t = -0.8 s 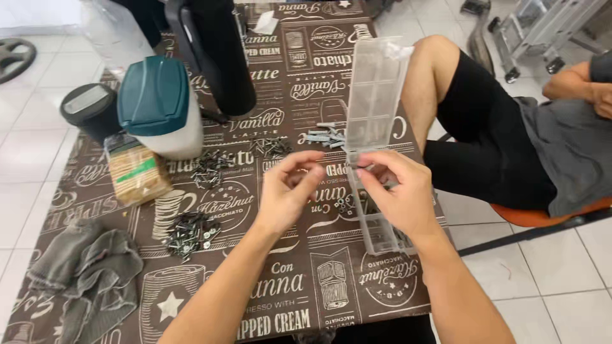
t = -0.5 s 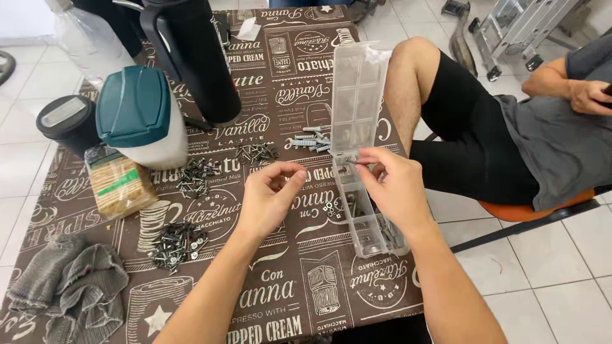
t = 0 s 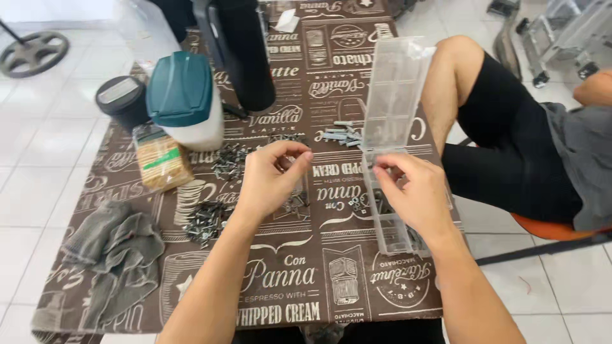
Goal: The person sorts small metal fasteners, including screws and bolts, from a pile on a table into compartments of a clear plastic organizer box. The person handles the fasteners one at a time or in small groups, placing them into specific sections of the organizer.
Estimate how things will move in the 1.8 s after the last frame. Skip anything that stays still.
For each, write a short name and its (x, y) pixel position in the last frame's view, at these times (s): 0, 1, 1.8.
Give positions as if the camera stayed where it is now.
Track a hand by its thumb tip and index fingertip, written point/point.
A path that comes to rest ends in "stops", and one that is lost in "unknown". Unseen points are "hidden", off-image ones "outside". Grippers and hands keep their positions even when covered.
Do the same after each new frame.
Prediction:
left hand: (308, 159)/(309, 154) (214, 235)/(213, 229) (193, 230)/(201, 219)
right hand: (378, 169)/(375, 163) (348, 195)/(343, 185) (346, 197)/(341, 188)

